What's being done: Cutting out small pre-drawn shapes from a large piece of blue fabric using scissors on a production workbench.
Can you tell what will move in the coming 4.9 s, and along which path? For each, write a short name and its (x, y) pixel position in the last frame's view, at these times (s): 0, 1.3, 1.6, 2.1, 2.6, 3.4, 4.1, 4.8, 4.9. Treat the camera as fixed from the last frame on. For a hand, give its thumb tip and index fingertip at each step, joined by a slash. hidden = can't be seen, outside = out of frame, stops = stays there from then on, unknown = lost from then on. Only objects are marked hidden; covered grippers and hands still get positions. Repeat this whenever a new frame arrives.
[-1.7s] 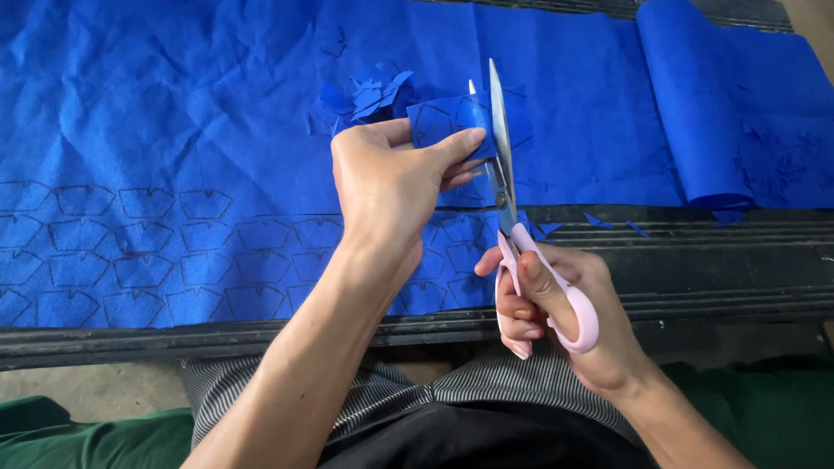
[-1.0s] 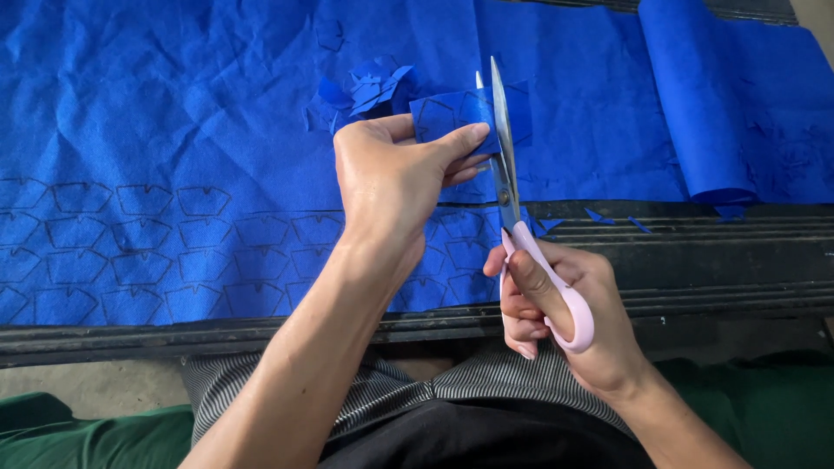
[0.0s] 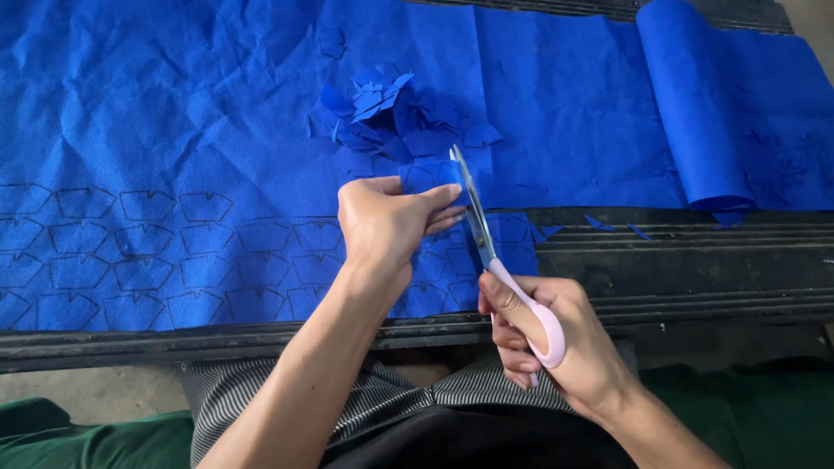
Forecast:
pink-handled scissors: (485, 249) (507, 220) (528, 175) (536, 155) (544, 143) (510, 201) (505, 197) (490, 201) (491, 199)
small blue fabric piece with one outline: hidden hidden (475, 202) (491, 214) (509, 180) (464, 90) (466, 107) (449, 116) (452, 116)
left hand: (462, 187)/(424, 202) (457, 193)/(458, 175) (480, 197)/(472, 161) (473, 231)/(487, 170) (503, 185)/(499, 181) (474, 106)/(478, 116) (488, 114)/(477, 137) (466, 123)/(454, 153) (470, 125)/(458, 155)
right hand: (484, 277)/(491, 323) (484, 265)/(510, 298) (493, 219)/(503, 242) (501, 211)/(511, 222) (510, 195)/(540, 228) (495, 253)/(479, 271) (489, 247)/(472, 268) (478, 243)/(462, 267) (487, 243)/(462, 266)

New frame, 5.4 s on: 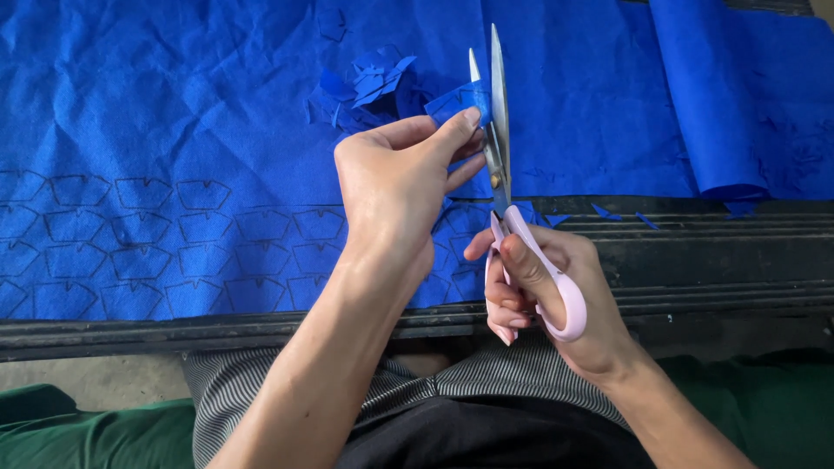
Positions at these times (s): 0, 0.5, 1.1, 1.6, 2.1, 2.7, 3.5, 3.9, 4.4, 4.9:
pink-handled scissors: (500, 191) (504, 194) (506, 196) (509, 192) (509, 193) (507, 200) stops
left hand: (477, 111)/(457, 151) (482, 113)/(463, 156) (486, 114)/(467, 158) (465, 124)/(456, 130) (454, 108)/(433, 138) (471, 107)/(437, 83) (484, 105)/(459, 126) (487, 113)/(450, 140) (484, 110)/(447, 143) (480, 102)/(467, 133)
right hand: (503, 241)/(469, 262) (508, 243)/(477, 267) (503, 244)/(484, 275) (505, 238)/(490, 268) (505, 240)/(491, 269) (515, 258)/(480, 273) (522, 263)/(482, 275) (522, 266)/(484, 277) (517, 263)/(490, 281) (515, 258)/(496, 284)

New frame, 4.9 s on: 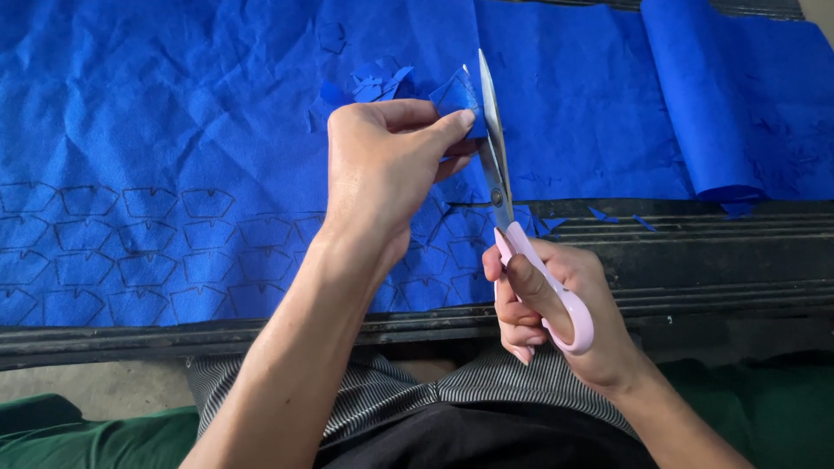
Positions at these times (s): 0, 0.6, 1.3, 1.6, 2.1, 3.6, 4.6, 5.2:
pink-handled scissors: (502, 208) (495, 208) (501, 206) (509, 200) (507, 203) (496, 211) (489, 198) (488, 196)
left hand: (473, 111)/(461, 141) (468, 117)/(466, 132) (464, 118)/(451, 133) (466, 119)/(450, 132) (460, 119)/(455, 126) (474, 113)/(457, 111) (451, 115)/(444, 119) (460, 121)/(459, 126)
right hand: (510, 260)/(493, 287) (498, 259)/(490, 286) (509, 253)/(487, 279) (519, 250)/(491, 274) (518, 257)/(482, 274) (506, 262)/(471, 276) (497, 244)/(461, 254) (502, 241)/(459, 257)

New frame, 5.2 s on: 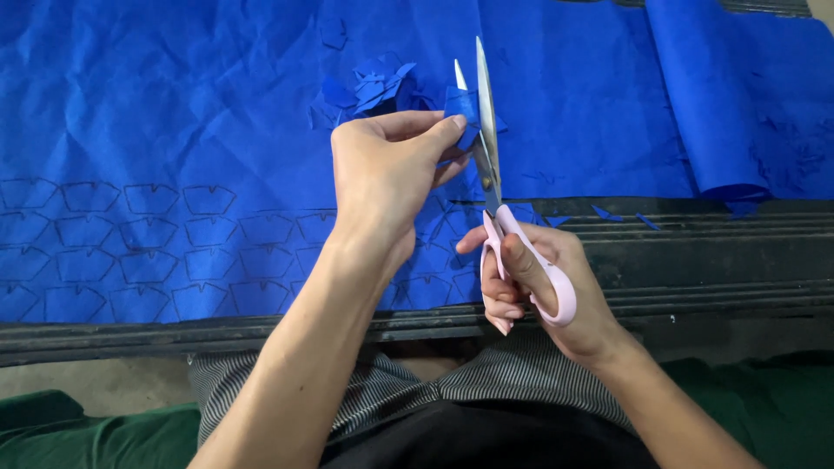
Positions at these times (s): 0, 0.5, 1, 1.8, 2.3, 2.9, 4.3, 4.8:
left hand: (464, 117)/(462, 122) (469, 117)/(465, 122) (470, 117)/(467, 121) (467, 118)/(466, 123) (462, 119)/(455, 119) (447, 113)/(438, 95) (470, 119)/(451, 116) (471, 119)/(453, 118)
right hand: (506, 239)/(461, 254) (509, 239)/(471, 257) (508, 234)/(479, 260) (496, 233)/(485, 265) (493, 235)/(484, 260) (514, 242)/(485, 263) (511, 248)/(481, 273) (513, 250)/(490, 274)

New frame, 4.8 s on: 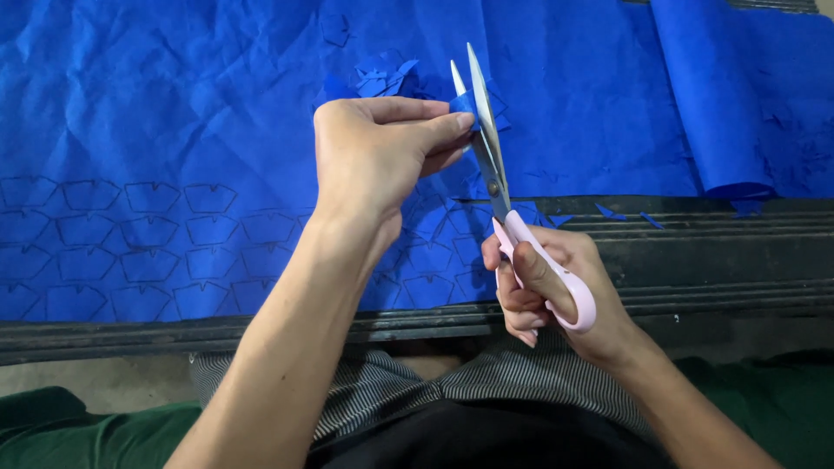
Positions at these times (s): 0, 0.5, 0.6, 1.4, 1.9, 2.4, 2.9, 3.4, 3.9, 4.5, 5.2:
pink-handled scissors: (498, 199) (500, 201) (501, 200) (498, 203) (499, 202) (499, 202) (499, 201) (567, 91) (546, 55) (532, 80) (507, 135)
small blue fabric piece with one outline: (463, 107) (455, 91) (457, 92) (466, 107) (469, 110) (467, 111) (468, 111) (466, 93) (471, 111) (450, 104) (429, 79)
left hand: (475, 115)/(456, 114) (449, 96)/(444, 92) (449, 97)/(445, 93) (469, 110)/(462, 107) (474, 114)/(463, 107) (474, 117)/(463, 110) (473, 116)/(461, 111) (456, 104)/(451, 101) (473, 113)/(468, 110) (451, 105)/(449, 102) (449, 89)/(418, 74)
right hand: (517, 248)/(493, 273) (528, 252)/(482, 273) (528, 249)/(484, 270) (530, 256)/(481, 277) (528, 252)/(483, 278) (520, 254)/(491, 276) (516, 256)/(494, 278) (503, 152)/(516, 130) (476, 128)/(505, 100) (481, 160)/(504, 128) (511, 193)/(466, 185)

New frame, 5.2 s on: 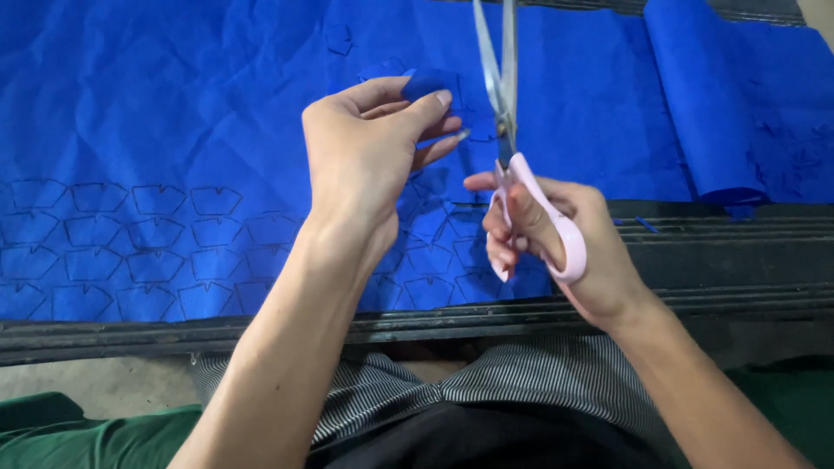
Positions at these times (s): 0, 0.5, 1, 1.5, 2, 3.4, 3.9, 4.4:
pink-handled scissors: (506, 139) (489, 159) (490, 163) (490, 168) (491, 173) (518, 175) (507, 176) (497, 158)
blue fabric strip with drawn outlines: hidden hidden hidden hidden hidden (413, 207) (433, 198) (453, 188)
small blue fabric piece with one outline: (431, 86) (446, 74) (446, 80) (447, 85) (445, 85) (382, 91) stops
left hand: (450, 96)/(420, 81) (462, 83)/(433, 84) (465, 88)/(432, 89) (467, 94)/(434, 95) (465, 95)/(442, 101) (383, 79)/(368, 72) (428, 214)/(411, 178) (463, 198)/(446, 184)
right hand: (510, 193)/(466, 188) (515, 208)/(449, 213) (518, 215)/(453, 218) (516, 216)/(458, 224) (507, 221)/(469, 235) (507, 213)/(494, 230) (486, 223)/(481, 228) (467, 215)/(472, 200)

